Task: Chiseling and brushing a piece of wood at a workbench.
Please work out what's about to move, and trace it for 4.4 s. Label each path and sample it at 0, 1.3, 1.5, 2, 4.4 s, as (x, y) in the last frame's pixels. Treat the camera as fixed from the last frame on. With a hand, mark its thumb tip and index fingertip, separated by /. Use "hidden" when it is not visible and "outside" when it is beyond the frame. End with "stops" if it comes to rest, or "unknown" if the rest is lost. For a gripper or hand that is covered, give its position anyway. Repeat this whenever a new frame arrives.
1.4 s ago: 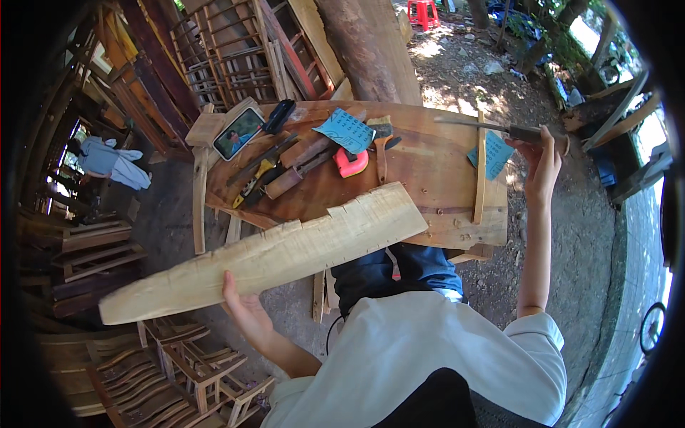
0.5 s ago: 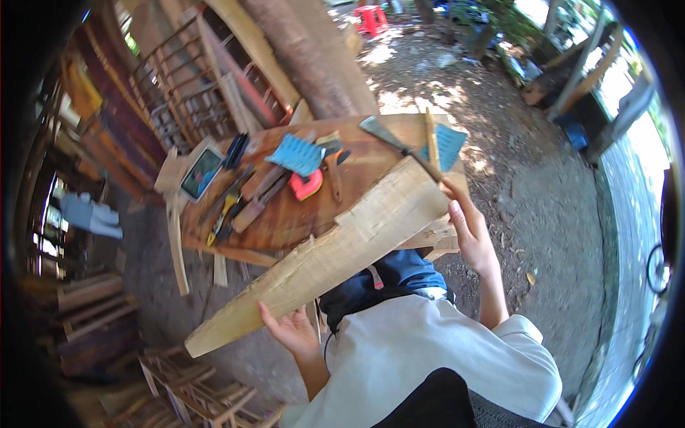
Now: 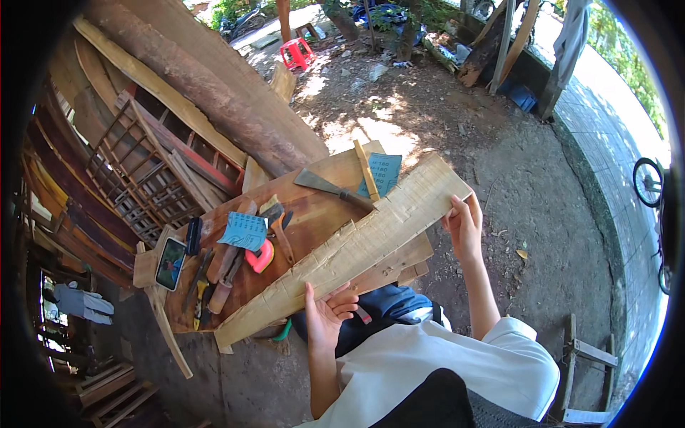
paintbrush with orange handle: (277, 225) (277, 225) (277, 225) (284, 232) (489, 215)
left hand: (302, 287)/(346, 286) (320, 294)/(324, 310) (298, 245)/(290, 264) (292, 247)/(286, 259) (330, 322)/(327, 311)
right hand: (456, 198)/(454, 183) (469, 217)/(456, 211) (460, 229)/(452, 248) (404, 264)/(401, 240) (490, 210)/(487, 220)

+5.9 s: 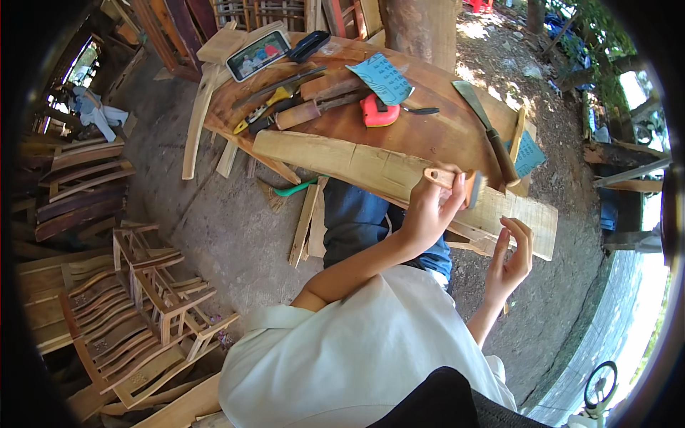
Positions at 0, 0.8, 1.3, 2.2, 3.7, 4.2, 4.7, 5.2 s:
wide tapered pale plank: (407, 180) (407, 180) (407, 180) (407, 180) (420, 192) stops
paintbrush with orange handle: (458, 183) (425, 188) (224, 152) (569, 293) hidden (497, 208) (583, 259) (534, 246)
left hand: (450, 178)/(450, 176) (406, 182)/(408, 180) (226, 142)/(230, 148) (394, 207)/(393, 159) (359, 154)/(351, 148) stops
right hand: (507, 229)/(507, 221) (477, 237)/(480, 224) (489, 238)/(496, 224) (587, 306)/(587, 300) (584, 236)/(583, 232) (540, 207)/(527, 204) (603, 269)/(597, 265) (570, 261)/(559, 253)

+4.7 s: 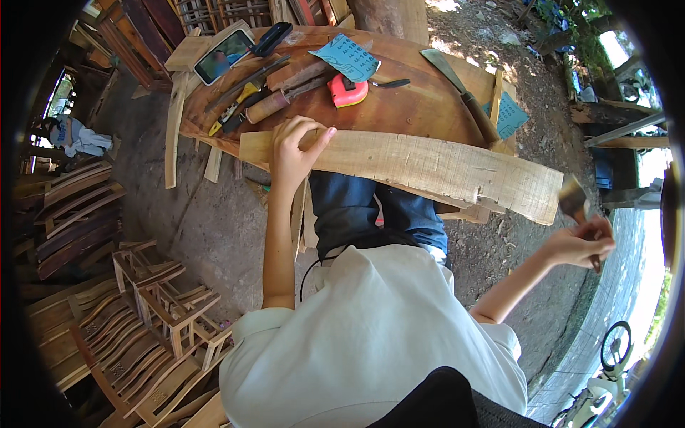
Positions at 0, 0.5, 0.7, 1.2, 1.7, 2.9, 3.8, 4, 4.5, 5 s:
wide tapered pale plank: (405, 162) (405, 163) (405, 163) (406, 162) (414, 160) (399, 146) (399, 146) (399, 146) (440, 157) (412, 164)
paintbrush with orange handle: (580, 214) (526, 205) (575, 261) (445, 194) (357, 175) (490, 169) (417, 150) (406, 154) (219, 220) (270, 196)
left hand: (332, 132)/(321, 131) (329, 132)/(319, 132) (330, 133)/(320, 132) (332, 132)/(321, 130) (350, 171)/(340, 151) (500, 178)/(500, 158) (427, 152)/(426, 143) (419, 152)/(415, 134) (217, 212)/(219, 206) (242, 178)/(248, 159)
right hand: (603, 222)/(595, 219) (566, 217)/(553, 210) (601, 270)/(593, 259) (421, 184)/(425, 177) (320, 169)/(328, 159) (570, 214)/(572, 207) (567, 208)/(570, 203) (565, 223)/(566, 218) (561, 222)/(545, 197) (543, 211)/(536, 197)

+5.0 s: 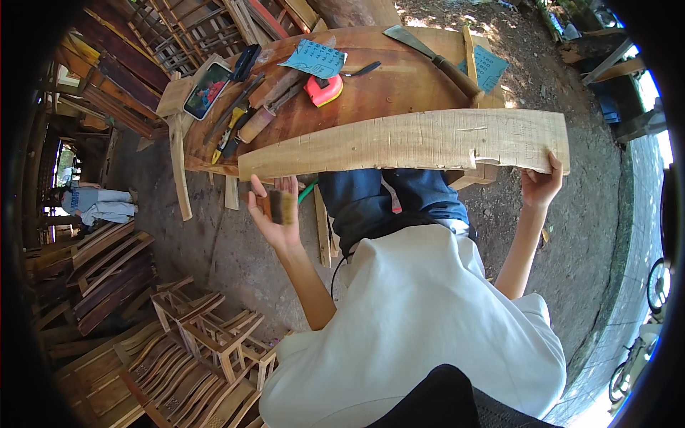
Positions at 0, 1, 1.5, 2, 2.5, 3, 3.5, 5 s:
wide tapered pale plank: (407, 140) (625, 201) (533, 196) (466, 182) hidden hidden hidden hidden
wide-bladed chisel knife with wooden handle: (438, 60) (438, 60) (438, 60) (438, 60) (438, 60) (438, 60) (429, 59) (385, 50)
paintbrush with orange handle: (279, 204) (242, 200) (240, 183) (234, 197) (242, 227) (255, 226) (276, 213) (479, 130)
left hand: (249, 194)/(251, 175) (194, 208)/(201, 159) (203, 185)/(215, 152) (206, 199)/(219, 170) (210, 234)/(221, 204) (227, 231)/(240, 203) (254, 214)/(267, 196) (186, 102)/(153, 95)
right hand: (552, 154)/(542, 142) (609, 275)/(606, 266) (529, 207)/(525, 212) (449, 197)/(463, 176) (447, 203)/(457, 185) (538, 127)/(543, 114) (448, 81)/(441, 57) (467, 135)/(466, 120)

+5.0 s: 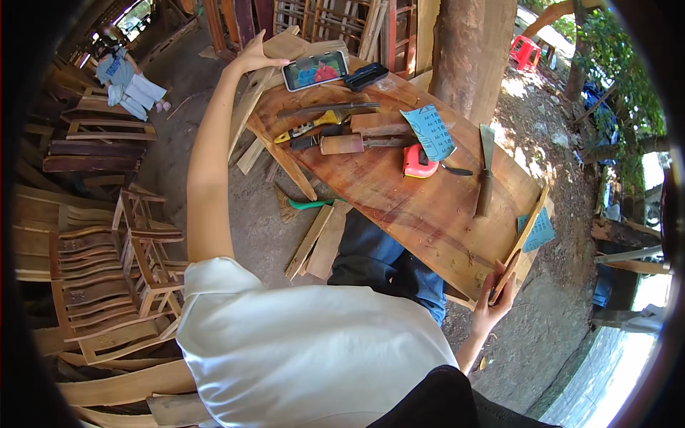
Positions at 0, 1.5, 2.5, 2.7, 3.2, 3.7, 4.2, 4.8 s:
paintbrush with orange handle: (503, 278) (506, 280) (508, 276) (511, 275) (537, 315) (478, 231) (536, 254) (486, 235)
short wooden block: (284, 46) (311, 104) stops
narrow curved wooden chair leg: (252, 94) (252, 94) (239, 69) (222, 69) (479, 252) (468, 234) (460, 235) (460, 234)
left hand: (287, 64)/(263, 30) (318, 126)/(287, 110) (246, 142)/(238, 145) (235, 155)/(221, 153) (393, 258)/(399, 232) (396, 240)/(400, 208) (402, 235)/(393, 209) (401, 235)/(394, 209)
right hand: (492, 276)/(499, 264) (491, 278)/(496, 268) (491, 276)/(498, 264) (495, 275)/(499, 264) (529, 310)/(526, 296) (465, 228)/(472, 216) (532, 249)/(537, 243) (478, 230)/(486, 220)

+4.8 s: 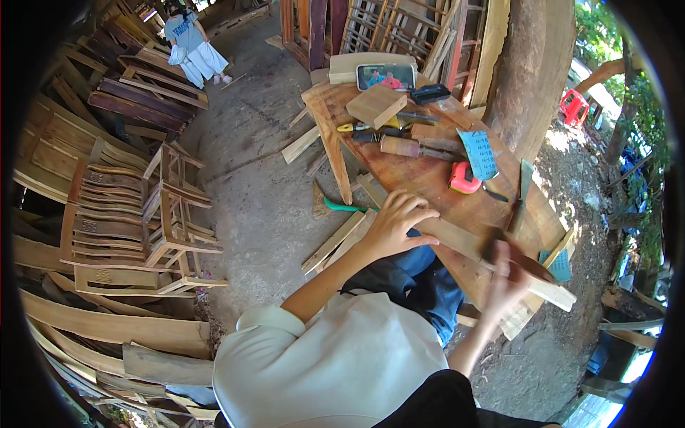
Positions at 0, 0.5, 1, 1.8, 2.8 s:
paintbrush with orange handle: (512, 255) (588, 316) (499, 253) (321, 195) (372, 191)
left hand: (435, 240)/(434, 214) (435, 240)/(433, 214) (439, 246)/(437, 205) (326, 181)/(332, 179) (383, 178)/(389, 177)
right hand: (505, 248)/(513, 241) (583, 306)/(588, 308) (492, 248)/(497, 244) (477, 268)/(492, 245) (473, 262)/(494, 240)

